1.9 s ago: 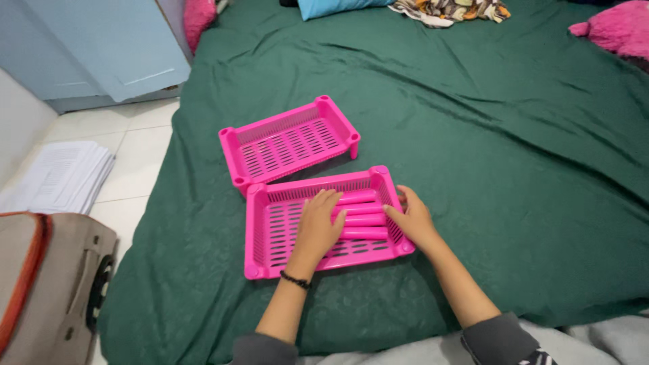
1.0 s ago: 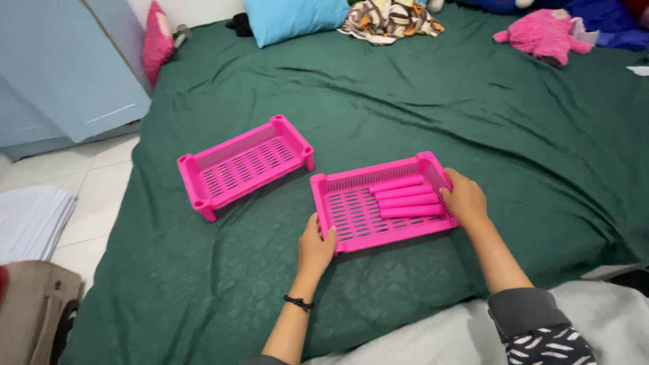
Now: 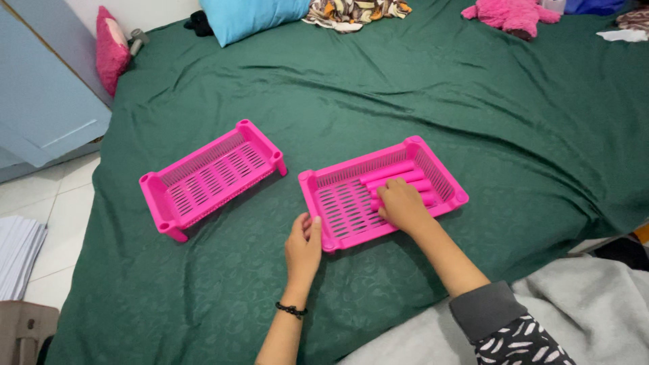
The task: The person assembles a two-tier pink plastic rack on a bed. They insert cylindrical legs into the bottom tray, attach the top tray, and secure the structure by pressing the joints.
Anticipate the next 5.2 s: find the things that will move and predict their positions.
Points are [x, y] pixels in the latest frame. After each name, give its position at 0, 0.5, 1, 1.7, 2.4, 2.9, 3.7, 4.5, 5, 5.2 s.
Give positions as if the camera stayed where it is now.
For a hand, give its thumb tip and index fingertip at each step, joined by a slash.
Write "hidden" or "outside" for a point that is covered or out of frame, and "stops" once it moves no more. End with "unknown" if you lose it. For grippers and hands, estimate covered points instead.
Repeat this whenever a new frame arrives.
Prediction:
pink plastic tray with feet: [213, 179] [213, 179] [211, 170] [216, 211] [259, 226] [267, 220] [255, 213] stops
pink cylindrical leg: [406, 201] [370, 202] [303, 205] [322, 211] [307, 220] [268, 244] [233, 239] [244, 211] [204, 228] [201, 235]
left hand: [317, 220]/[308, 214] [234, 225]/[226, 218] [200, 227]/[189, 212] [179, 267]/[182, 256] [223, 279]/[226, 268] [234, 276]/[205, 237] [222, 260]/[206, 249] [221, 262]/[205, 251] [215, 261]/[195, 248] [215, 261]/[196, 248]
right hand: [384, 209]/[383, 198] [357, 201]/[355, 186] [304, 208]/[301, 193] [324, 212]/[320, 201] [309, 215]/[309, 192] [259, 226]/[260, 212] [234, 233]/[233, 222] [251, 214]/[251, 210] [211, 234]/[210, 225] [208, 241]/[209, 231]

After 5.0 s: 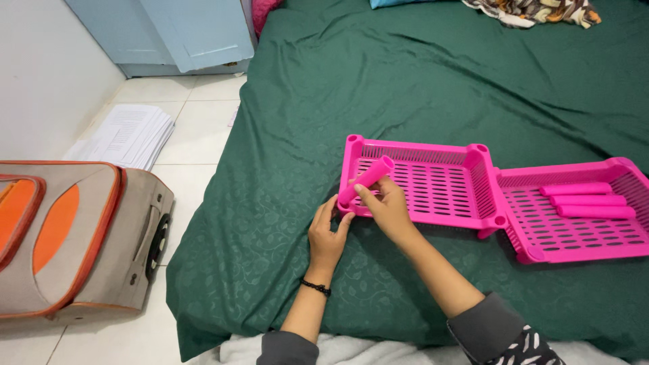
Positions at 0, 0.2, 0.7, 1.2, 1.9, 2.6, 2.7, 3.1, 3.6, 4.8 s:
pink plastic tray with feet: [420, 185] [419, 185] [419, 184] [419, 185] [417, 185] [420, 188] [419, 188] [419, 189] [422, 189] [433, 190]
pink cylindrical leg: [366, 180] [362, 186] [344, 189] [343, 188] [339, 189] [344, 192] stops
left hand: [352, 213]/[337, 194] [350, 213]/[337, 195] [346, 216]/[337, 196] [346, 217]/[340, 199] [343, 215]/[337, 202] [345, 218]/[340, 201] [346, 218]/[340, 200] [350, 219]/[335, 202] [358, 211]/[334, 186] [446, 222]/[448, 204]
right hand: [359, 188]/[357, 179] [355, 193]/[355, 184] [339, 201]/[350, 195] [339, 203]/[349, 196] [335, 202]/[346, 195] [338, 205]/[348, 200] [340, 205]/[348, 198] [404, 200]/[407, 188] [439, 220]/[444, 205] [555, 218]/[558, 206]

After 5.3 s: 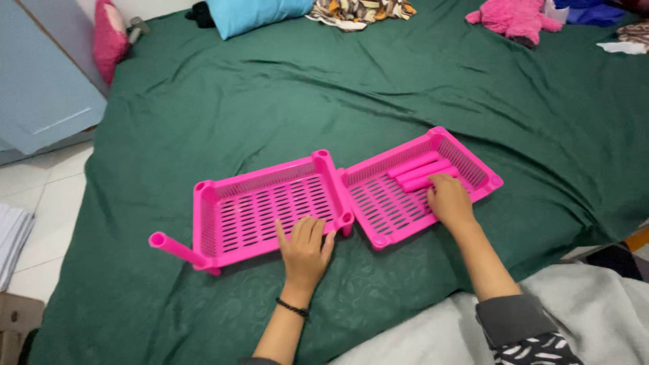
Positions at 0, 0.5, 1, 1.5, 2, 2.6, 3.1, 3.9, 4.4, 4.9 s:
pink plastic tray with feet: [272, 212] [276, 208] [272, 211] [265, 216] [265, 215] [268, 212] [267, 213] [265, 215] [259, 214] [248, 217]
pink cylindrical leg: [430, 179] [429, 182] [423, 180] [411, 178] [374, 206] [385, 181] [397, 183] [365, 196] [370, 191] [329, 204]
left hand: [332, 233]/[322, 223] [338, 233]/[323, 221] [335, 233]/[320, 222] [331, 233]/[316, 225] [331, 233]/[316, 224] [333, 233]/[318, 223] [333, 234]/[318, 225] [332, 236]/[316, 225] [282, 242]/[277, 249] [249, 252]/[202, 252]
right hand: [431, 189]/[431, 177] [420, 190]/[415, 180] [408, 184]/[409, 169] [412, 175]/[422, 156] [380, 197]/[367, 184] [375, 182]/[368, 175] [390, 181]/[385, 183] [356, 207]/[359, 192] [359, 196]/[362, 189] [319, 212]/[321, 204]

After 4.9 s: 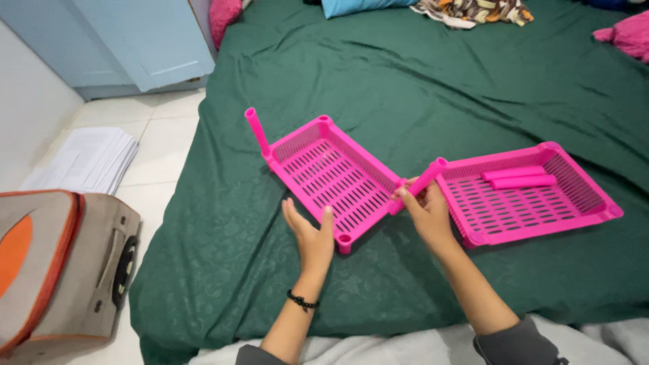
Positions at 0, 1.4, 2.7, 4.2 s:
pink plastic tray with feet: [335, 180] [368, 158] [370, 159] [356, 156]
pink cylindrical leg: [419, 186] [347, 182] [338, 184] [306, 148]
left hand: [328, 211]/[288, 200] [349, 213]/[333, 187] [342, 215]/[336, 191] [312, 203]/[303, 191]
right hand: [403, 191]/[406, 184] [348, 194]/[347, 174] [343, 200]/[344, 187] [381, 209]/[384, 197]

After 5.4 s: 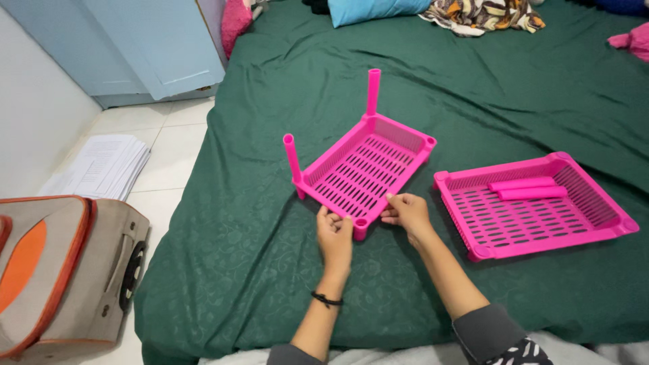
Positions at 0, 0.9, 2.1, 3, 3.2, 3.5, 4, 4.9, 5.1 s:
pink cylindrical leg: [532, 193] [532, 193] [524, 199] [465, 195] [439, 195] [412, 189] [368, 191] [399, 196] [385, 203]
left hand: [349, 216]/[331, 201] [379, 222]/[355, 200] [422, 223]/[417, 204] [413, 226]/[409, 208] [387, 228]/[382, 210] [333, 222]/[325, 208] [329, 227]/[324, 217] [329, 231]/[327, 221] [335, 231]/[330, 220]
right hand: [389, 194]/[387, 204] [462, 208]/[463, 204] [510, 205]/[505, 192] [464, 199]/[467, 178] [439, 201]/[440, 179] [416, 187]/[418, 172] [363, 208]/[366, 189] [406, 186]/[410, 185] [385, 187]/[391, 185]

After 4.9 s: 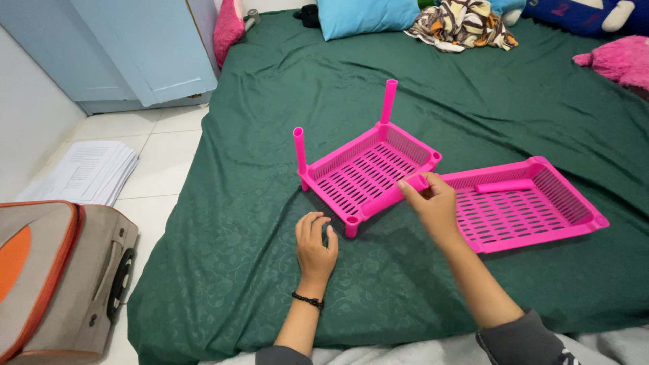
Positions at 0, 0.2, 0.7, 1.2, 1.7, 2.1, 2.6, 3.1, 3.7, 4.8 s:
pink cylindrical leg: [396, 195] [383, 200] [363, 198] [353, 199] [344, 194] [339, 194] [337, 194] [334, 194] [333, 193] [310, 190]
left hand: [330, 228]/[327, 219] [335, 228]/[331, 218] [362, 222]/[332, 199] [337, 215]/[326, 205] [337, 213]/[326, 204] [338, 213]/[327, 206] [338, 214]/[326, 205] [337, 214]/[325, 206] [335, 215]/[324, 205] [312, 216]/[305, 207]
right hand: [402, 185]/[406, 183] [383, 185]/[389, 184] [359, 196]/[367, 183] [352, 203]/[359, 188] [342, 199]/[348, 186] [335, 198]/[341, 179] [333, 198]/[339, 178] [329, 198]/[337, 182] [328, 195]/[336, 184] [398, 192]/[398, 182]

